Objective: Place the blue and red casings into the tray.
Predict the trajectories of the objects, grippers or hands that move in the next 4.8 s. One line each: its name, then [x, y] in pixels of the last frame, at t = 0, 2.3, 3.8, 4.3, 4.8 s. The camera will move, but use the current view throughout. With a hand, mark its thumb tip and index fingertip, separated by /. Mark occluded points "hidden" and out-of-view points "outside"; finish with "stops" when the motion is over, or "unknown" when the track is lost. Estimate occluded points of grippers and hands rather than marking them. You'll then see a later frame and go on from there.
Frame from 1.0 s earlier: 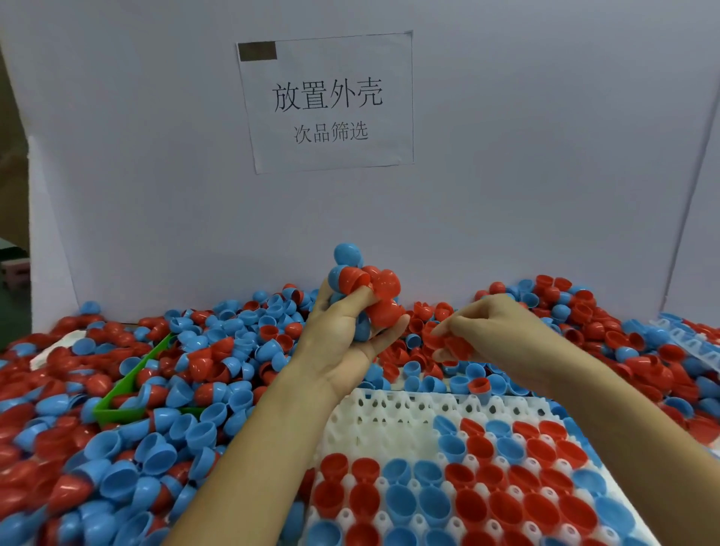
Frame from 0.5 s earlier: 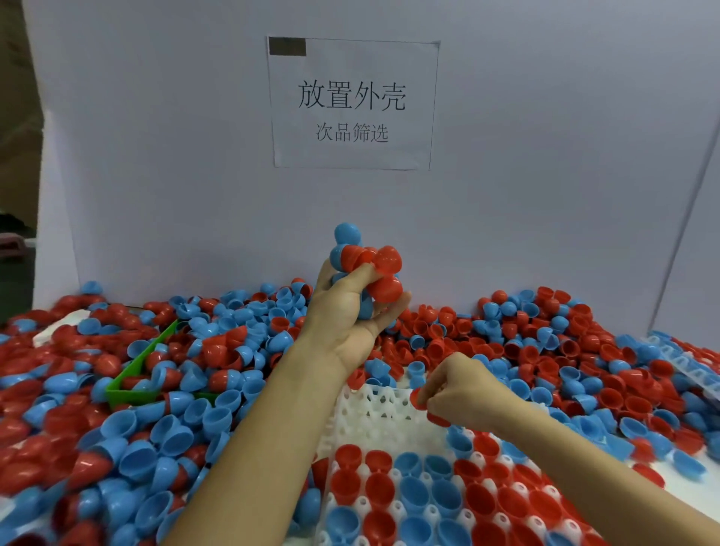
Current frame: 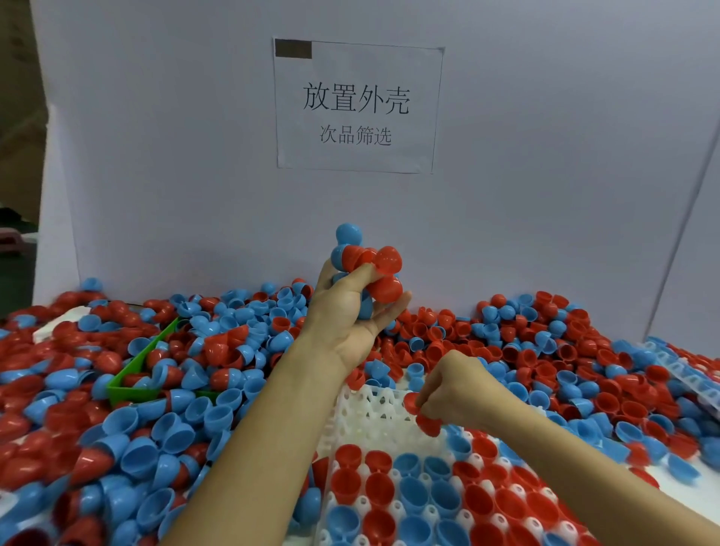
bunch of red and blue casings: [364, 270] [383, 282] [362, 284] [366, 284] [381, 295]
red casing: [429, 424] [431, 441] stops
red casing: [412, 403] [426, 422] stops
red casing: hidden [423, 319] [403, 440] stops
red casing: hidden [407, 320] [398, 420] stops
left hand: [388, 260]/[372, 249] [403, 300]/[402, 271] [378, 295]/[374, 271] [386, 300]/[387, 278] [398, 303]/[409, 286]
right hand: [431, 403]/[423, 403] [416, 326]/[399, 332] [410, 424]/[381, 398] [424, 296]/[405, 300] [413, 281]/[408, 282]

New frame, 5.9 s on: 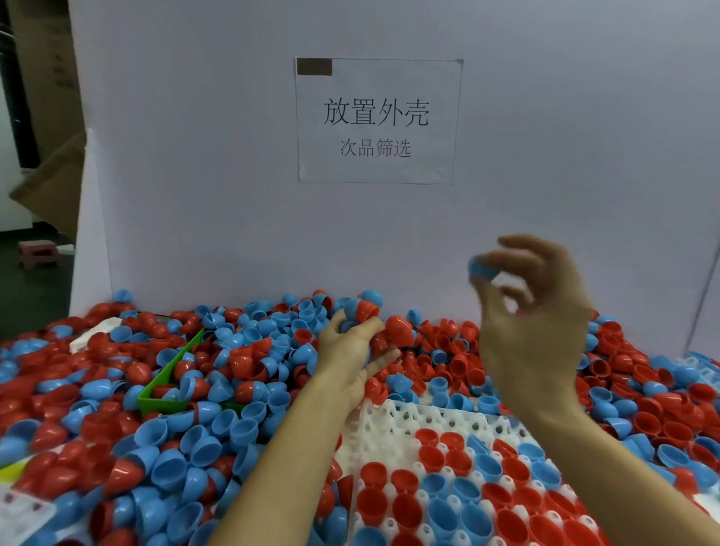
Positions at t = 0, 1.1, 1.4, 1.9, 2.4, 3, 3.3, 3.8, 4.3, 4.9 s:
bunch of red and blue casings: [374, 320] [415, 337] [413, 338] [422, 364] [414, 364] [369, 321] stops
blue casing: [483, 268] [426, 310] [436, 297] [415, 315] [415, 342] [415, 372] [411, 373] [397, 432] stops
blue casing: hidden hidden hidden hidden hidden [427, 395] [421, 402] [403, 455] stops
left hand: [385, 318]/[375, 307] [427, 343]/[438, 326] [424, 334]/[428, 321] [431, 373]/[439, 351] [428, 373]/[427, 355] [380, 317]/[385, 297] [380, 319]/[384, 299] [381, 321]/[384, 304] [382, 318]/[384, 304] [381, 312]/[387, 311]
right hand: [472, 270]/[499, 237] [421, 317]/[418, 300] [436, 306]/[426, 303] [417, 312]/[409, 321] [432, 350]/[446, 363] [431, 369]/[409, 374] [415, 390]/[406, 377] [399, 436]/[395, 428] [400, 440]/[413, 440] [402, 317]/[404, 300]

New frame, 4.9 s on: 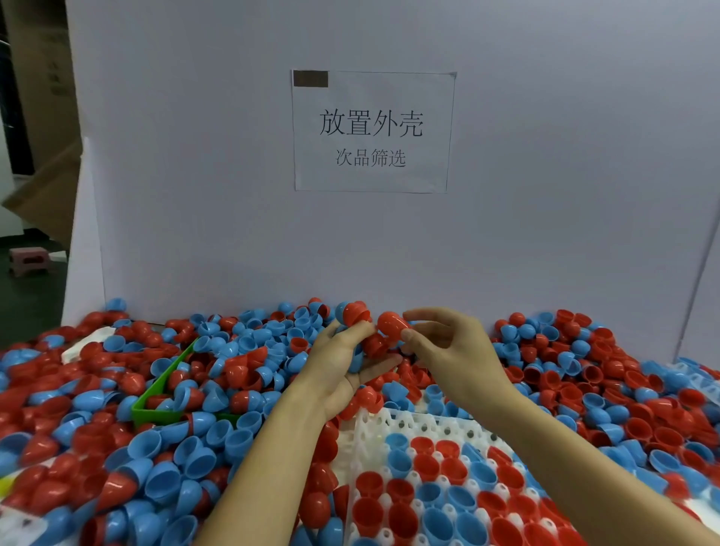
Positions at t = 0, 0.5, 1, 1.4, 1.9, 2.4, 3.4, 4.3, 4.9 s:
bunch of red and blue casings: [366, 328] [356, 322] [362, 324] [343, 310] [331, 309] [334, 312] [322, 311] [436, 316] [399, 301]
red casing: [391, 325] [379, 317] [402, 321] [401, 346] [371, 458] [371, 458] [371, 438] stops
red casing: hidden hidden [385, 344] [395, 355] [368, 466] stops
red casing: hidden hidden hidden hidden hidden hidden hidden [499, 268] [573, 394]
left hand: [378, 321]/[384, 320] [364, 315]/[363, 319] [384, 313]/[379, 314] [353, 304]/[352, 307] [344, 306]/[339, 305] [346, 308]/[342, 308] [334, 308]/[332, 308] [459, 314]/[464, 323] [426, 311]/[413, 318]
right hand: [398, 326]/[400, 309] [415, 335]/[409, 334] [400, 329]/[394, 343] [395, 356]/[411, 370] [372, 437]/[373, 428] [368, 446]/[377, 434] [380, 333]/[383, 338] [460, 332]/[455, 312] [571, 407]/[589, 421]

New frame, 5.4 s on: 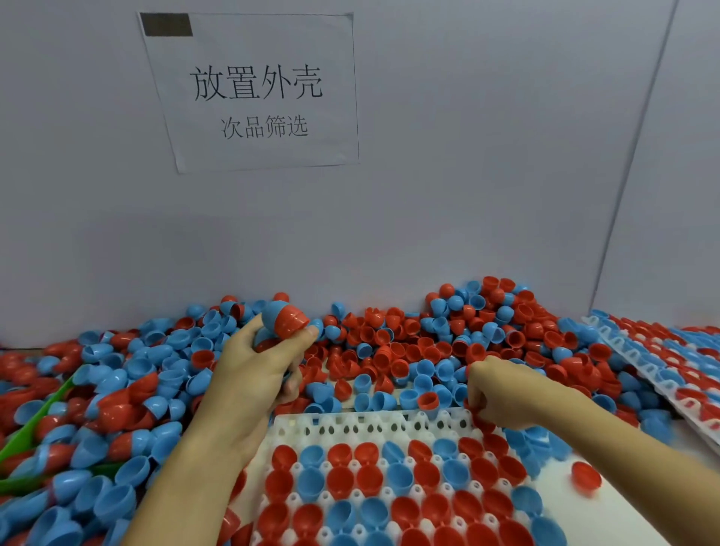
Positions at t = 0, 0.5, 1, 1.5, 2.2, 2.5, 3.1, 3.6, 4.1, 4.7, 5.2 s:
bunch of red and blue casings: [283, 322] [283, 324] [283, 323] [290, 332] [208, 318] [229, 325] [252, 334] [281, 336] [296, 342] [305, 338] [307, 336]
blue casing: hidden hidden hidden [382, 260] [237, 285] [218, 331] [250, 345] [293, 355] [447, 393] [454, 425] [449, 428]
red casing: hidden hidden hidden [406, 257] [287, 279] [275, 320] [197, 283] hidden hidden hidden hidden
left hand: [317, 328]/[303, 338] [314, 327]/[304, 332] [315, 325]/[305, 327] [319, 340]/[308, 337] [238, 296]/[240, 313] [263, 312]/[252, 321] [288, 326]/[277, 328] [320, 336]/[316, 333] [331, 347]/[314, 344] [330, 347]/[322, 342] [333, 340]/[324, 343]
right hand: [490, 406]/[498, 418] [483, 407]/[490, 420] [426, 404]/[415, 401] [396, 262]/[399, 266] [284, 294]/[279, 294] [267, 326]/[264, 335] [233, 265]/[237, 252] [326, 338]/[305, 338] [452, 388]/[463, 400] [465, 413]/[471, 420] [439, 379]/[444, 393]

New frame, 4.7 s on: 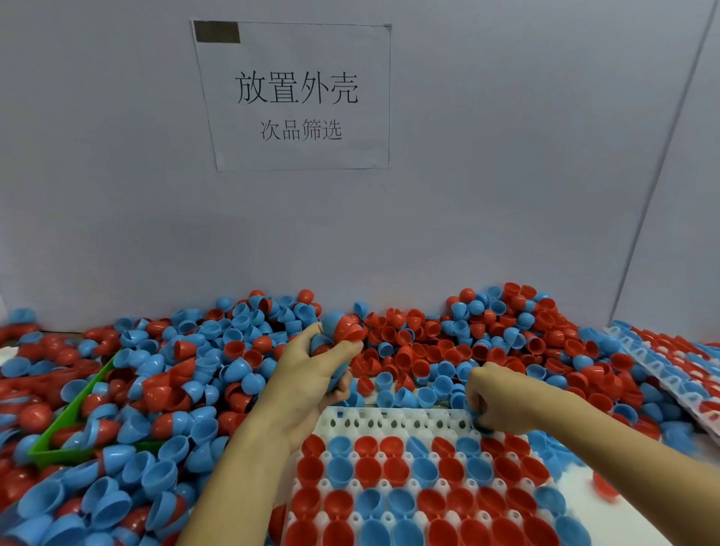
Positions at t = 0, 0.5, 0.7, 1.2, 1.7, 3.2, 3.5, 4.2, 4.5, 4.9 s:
bunch of red and blue casings: [341, 332] [342, 330] [351, 332] [355, 337] [342, 343] [334, 350] stops
red casing: hidden hidden hidden [377, 316] [357, 323] [339, 314] [359, 307] [442, 312] [460, 332] [461, 387]
red casing: hidden hidden hidden hidden hidden [334, 342] [360, 331] [442, 332] [461, 352] hidden
left hand: [364, 341]/[356, 336] [367, 335]/[358, 337] [371, 335]/[364, 341] [391, 350]/[377, 322] [362, 316]/[374, 317] [340, 303]/[364, 318] [348, 304]/[365, 317] [339, 313]/[355, 332] [347, 317]/[359, 335] [348, 319]/[356, 337]
right hand: [487, 415]/[493, 421] [464, 379]/[468, 393] [380, 342]/[366, 315] [384, 308]/[373, 300] [364, 320]/[357, 303] [350, 333]/[342, 318] [365, 319]/[350, 313] [441, 331]/[436, 316] [473, 342]/[455, 335] [456, 380]/[460, 372]

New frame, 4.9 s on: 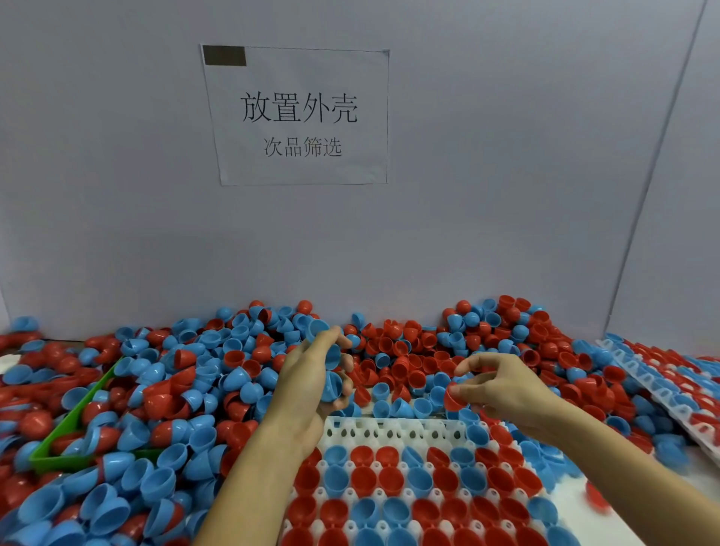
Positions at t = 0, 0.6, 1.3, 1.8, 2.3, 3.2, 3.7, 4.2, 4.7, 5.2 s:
bunch of red and blue casings: [328, 360] [337, 363] [356, 370] hidden hidden hidden hidden hidden hidden hidden
red casing: [456, 397] [452, 432] [451, 434] [451, 434] [451, 434] hidden hidden hidden hidden hidden
blue casing: hidden hidden [354, 345] [375, 338] [386, 332] [425, 426] [422, 423] [419, 420] hidden hidden
blue casing: hidden hidden hidden [380, 358] [390, 354] [428, 438] [427, 438] [426, 438] hidden hidden
blue casing: hidden hidden hidden hidden hidden [298, 539] [298, 539] [296, 544] [298, 462] [361, 358]
blue casing: hidden hidden hidden hidden hidden [331, 383] [315, 369] [306, 361] [302, 360] [340, 372]
left hand: [345, 329]/[353, 347] [356, 336]/[363, 354] [375, 341]/[383, 371] [396, 360]/[405, 363] [367, 335]/[387, 347] [339, 349]/[351, 349] [315, 362]/[331, 338] [303, 324]/[321, 326] [303, 353]/[318, 328] [359, 337]/[376, 349]
right hand: [450, 390]/[454, 382] [454, 422]/[432, 410] [377, 357]/[350, 342] [392, 347]/[376, 337] [395, 343]/[384, 332] [446, 421]/[441, 423] [396, 408]/[383, 405] [300, 525]/[284, 530] [307, 456]/[303, 467] [367, 361]/[357, 365]

